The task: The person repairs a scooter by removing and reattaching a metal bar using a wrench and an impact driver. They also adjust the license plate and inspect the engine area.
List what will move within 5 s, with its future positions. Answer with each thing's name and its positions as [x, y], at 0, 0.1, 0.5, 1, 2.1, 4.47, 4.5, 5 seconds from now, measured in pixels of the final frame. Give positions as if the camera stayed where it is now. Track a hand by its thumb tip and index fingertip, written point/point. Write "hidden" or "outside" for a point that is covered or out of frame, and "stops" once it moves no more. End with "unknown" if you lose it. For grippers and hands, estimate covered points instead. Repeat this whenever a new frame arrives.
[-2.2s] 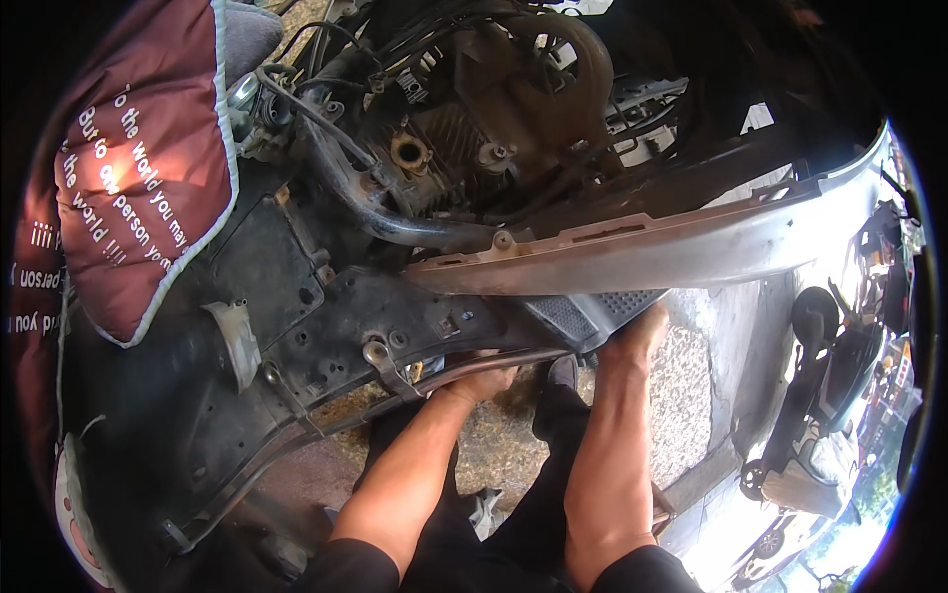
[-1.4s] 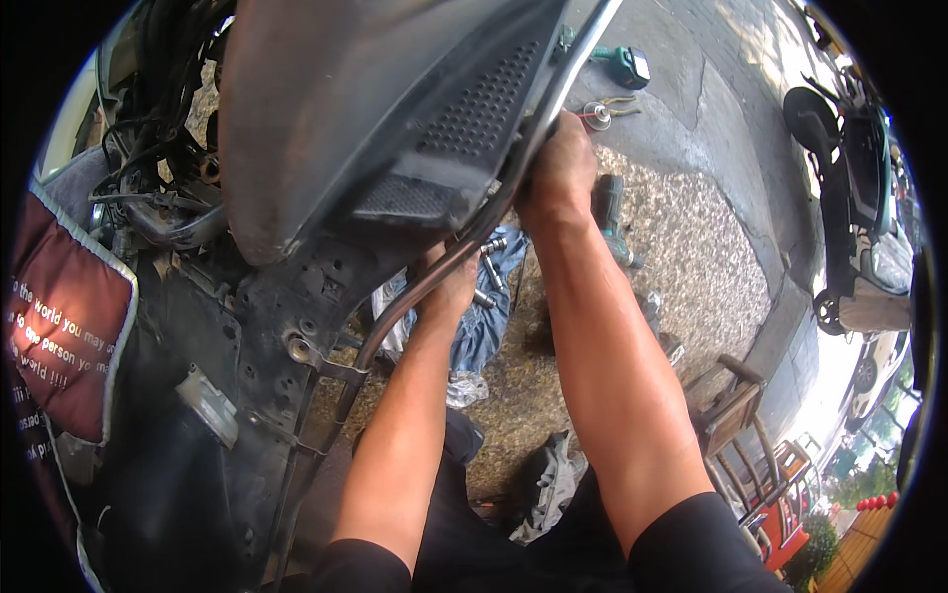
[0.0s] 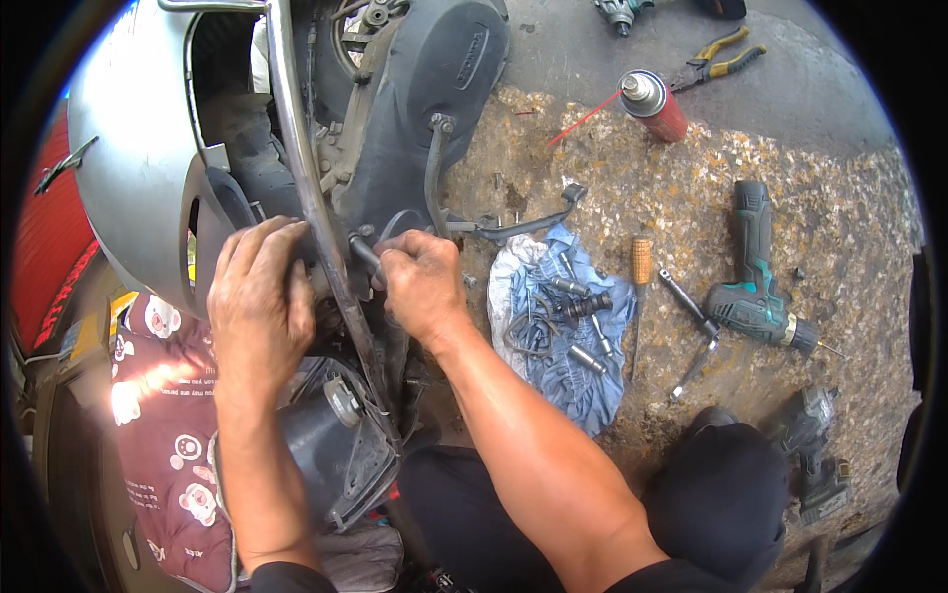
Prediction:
socket extension bar with adapter: [687, 302] [687, 302] [687, 302] [687, 302] [687, 302] [579, 233] [544, 247] [478, 290]
long steel socket: [364, 255] [365, 255] [340, 249] [336, 246] hidden [406, 203] stops
left hand: [289, 268]/[294, 232] [282, 244]/[299, 209] [290, 268]/[311, 223] [294, 270]/[298, 237] [310, 277]/[302, 255] [484, 321]/[515, 357] [485, 320]/[518, 357] [462, 320]/[492, 357]
right hand: [385, 254]/[377, 254] [387, 259]/[377, 259] [354, 280]/[356, 270] [362, 278]/[360, 275] [366, 242]/[366, 245] [598, 237]/[606, 239] [564, 226]/[573, 228] [497, 269]/[502, 269]

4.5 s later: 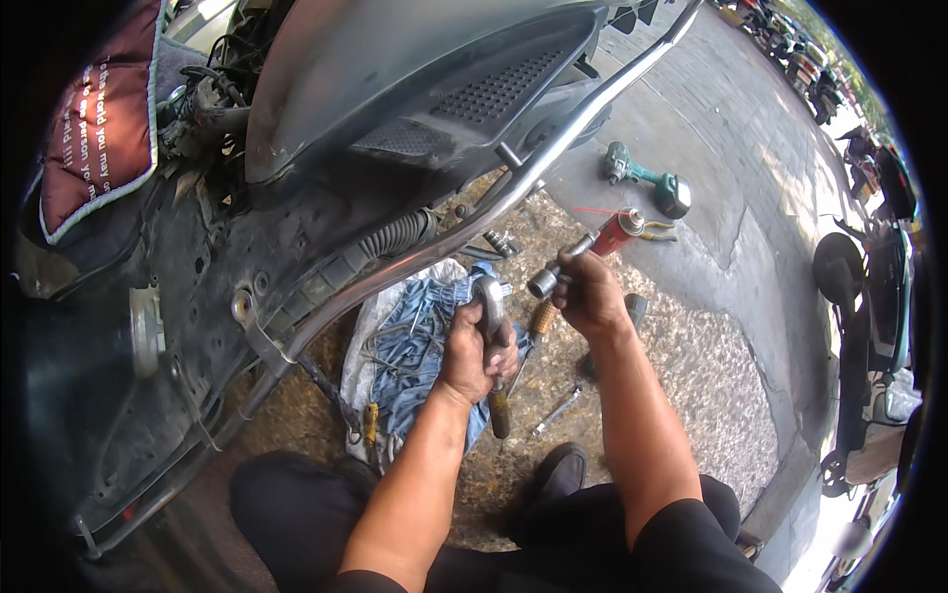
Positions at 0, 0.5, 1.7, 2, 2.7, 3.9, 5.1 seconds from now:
ratchet wrench with yellow-black grip: [495, 356] [500, 355] [556, 343] [554, 334] [553, 356] [587, 327] [607, 306]
socket extension bar with adapter: [561, 264] [548, 260] [570, 234] [576, 221] [594, 248] [621, 229] [636, 226]
left hand: [475, 296]/[497, 342] [471, 282]/[502, 327] [510, 172]/[531, 171] [531, 213]/[555, 223] [518, 398]/[510, 384] [565, 358]/[548, 344] [593, 321]/[577, 310]
right hand: [568, 260]/[568, 264] [547, 256]/[542, 259] [609, 265]/[578, 243] [623, 242]/[585, 225] [636, 245]/[609, 253] [654, 234]/[648, 243] [669, 229]/[659, 236]

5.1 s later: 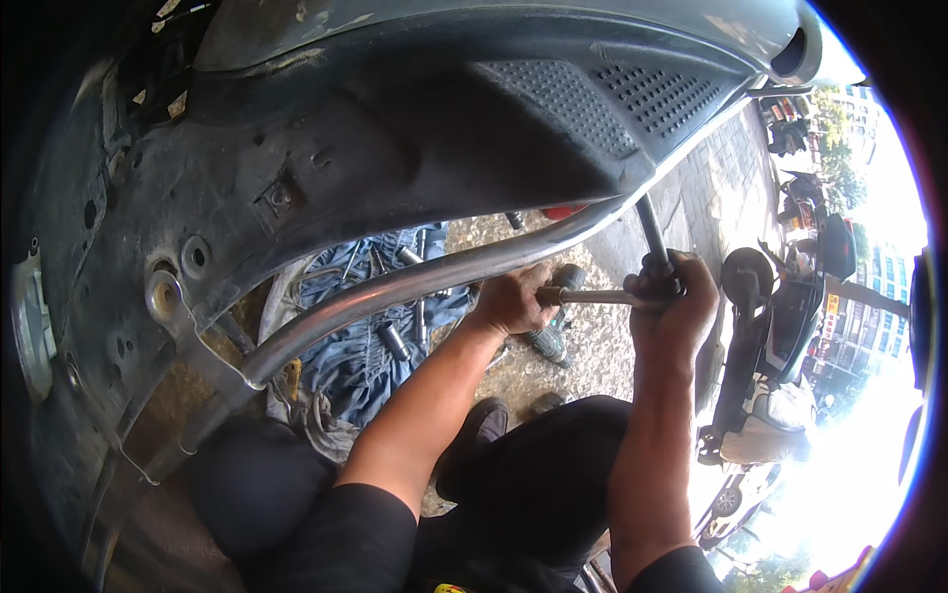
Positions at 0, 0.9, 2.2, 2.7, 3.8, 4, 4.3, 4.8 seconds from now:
ratchet wrench with yellow-black grip: [585, 296] [588, 352] [602, 285] [588, 288] [560, 328] [576, 292] [605, 276] [601, 288]
socket extension bar with adapter: [655, 246] [609, 233] [638, 237] [628, 235] [625, 234] [595, 245] [600, 232] [596, 228]
left hand: [554, 297]/[542, 285] [551, 456]/[513, 410] [586, 269]/[583, 265] [571, 286]/[571, 271] [524, 338]/[516, 319] [587, 268]/[581, 252] [587, 224]/[606, 195] [545, 138]/[583, 139]
right hand: [678, 257]/[666, 258] [640, 249]/[624, 247] [660, 272]/[652, 263] [652, 271]/[644, 263] [655, 256]/[634, 246] [614, 285]/[621, 275] [613, 269]/[622, 267] [613, 273]/[616, 258]

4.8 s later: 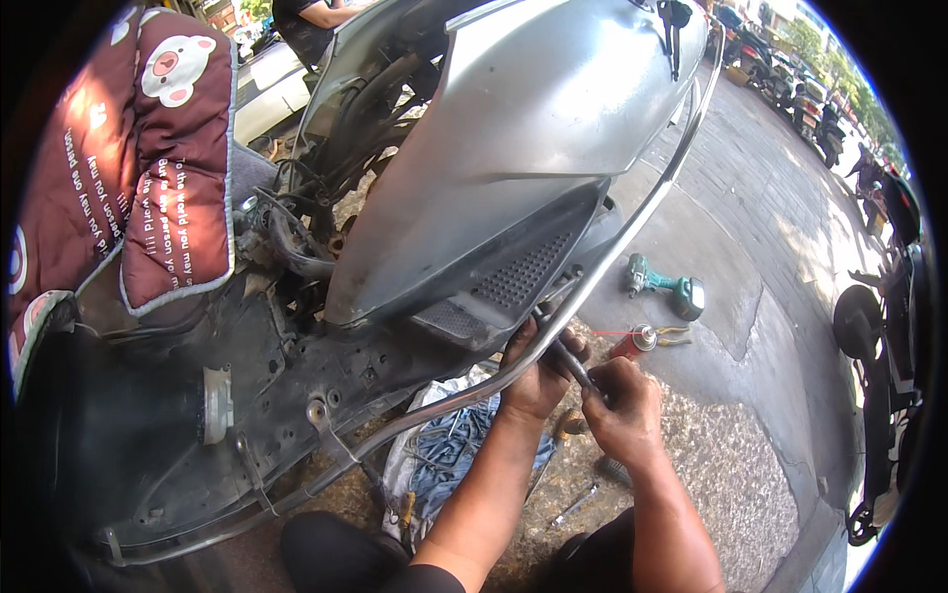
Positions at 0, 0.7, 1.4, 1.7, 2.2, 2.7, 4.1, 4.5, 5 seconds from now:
ratchet wrench with yellow-black grip: [595, 408] [566, 529] [550, 541] stops
socket extension bar with adapter: [572, 365] [574, 469] [572, 490] stops
long steel socket: [542, 320] [530, 319] [520, 316] [531, 317] [527, 303] [543, 297] [522, 370] [555, 446] [569, 472]
dark gray cordless impact wrench: hidden [668, 527] [655, 543] [684, 518] [595, 377] [588, 368] [638, 446] [642, 482] [651, 499]
left hand: [519, 316]/[550, 305] [503, 306]/[536, 309] [499, 307]/[533, 306] [510, 299]/[538, 298] [516, 295]/[558, 300] [526, 294]/[559, 294] [577, 397]/[552, 370] [587, 456]/[588, 456] [600, 480]/[603, 480]
right hand: [593, 393]/[597, 381] [586, 481]/[580, 486] [637, 562]/[672, 538] [661, 535]/[671, 520] [556, 390]/[566, 361] [551, 391]/[553, 370] [609, 472]/[585, 457] [630, 508]/[615, 501] [638, 519]/[636, 511]

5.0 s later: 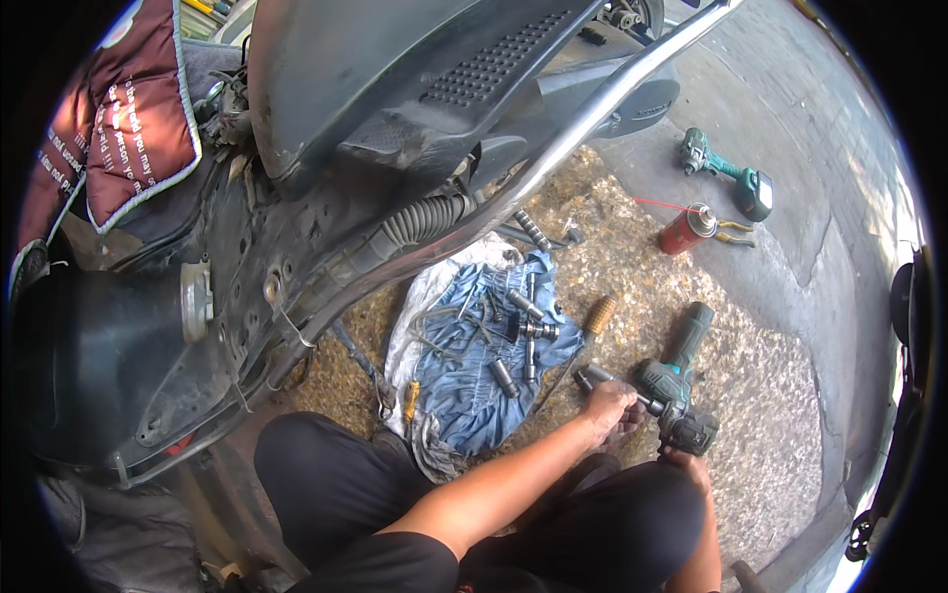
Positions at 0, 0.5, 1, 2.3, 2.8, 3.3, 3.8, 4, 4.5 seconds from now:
long steel socket: [598, 377] [603, 385] [603, 389] [606, 402] [608, 401] [612, 404] [612, 404] [612, 404] hidden
dark gray cordless impact wrench: [686, 430] [690, 435] [686, 440] [679, 463] [682, 454] [682, 444] [681, 472] stops
small wooden stool: [742, 581] [742, 581] [742, 581] [742, 581] [742, 581] [742, 581] [742, 581] outside hidden
thin metal hand tool: hidden hidden hidden hidden [464, 298] [465, 314] [465, 437] [454, 486] [548, 418]
left hand: [632, 393]/[636, 394] [515, 263]/[508, 255] [502, 259]/[503, 247] [510, 284]/[510, 276] [475, 398]/[467, 392] [474, 333]/[474, 337] [474, 446]/[467, 443] [466, 513]/[455, 491] [653, 554]/[550, 465]
right hand: [667, 450]/[667, 439] [666, 458]/[678, 457] [665, 460]/[674, 459] [655, 479]/[675, 485] [647, 446]/[660, 452] [677, 432]/[688, 431] [707, 580]/[714, 580] outside unknown

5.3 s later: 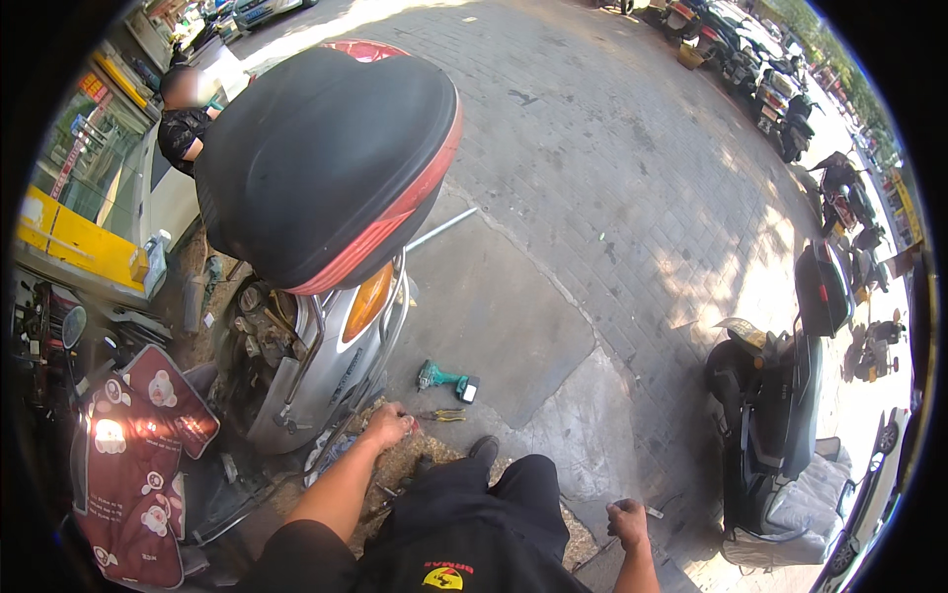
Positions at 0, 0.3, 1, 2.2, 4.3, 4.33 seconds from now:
long gray metal pipe: [441, 228] [441, 228] [441, 228] [349, 317] [299, 189] [284, 183]
thin metal hand tool: [404, 415] [415, 376] [440, 289] hidden [301, 259] [298, 258]
left hand: [410, 419]/[404, 418] [419, 365]/[417, 368] [446, 284]/[448, 290] [525, 272]/[531, 279] [300, 256]/[309, 249] [298, 254]/[307, 248]
right hand: [608, 506]/[609, 510] [650, 450]/[651, 457] [507, 182]/[512, 186] [411, 266]/[412, 265] [401, 129]/[407, 124] [384, 129]/[390, 123]

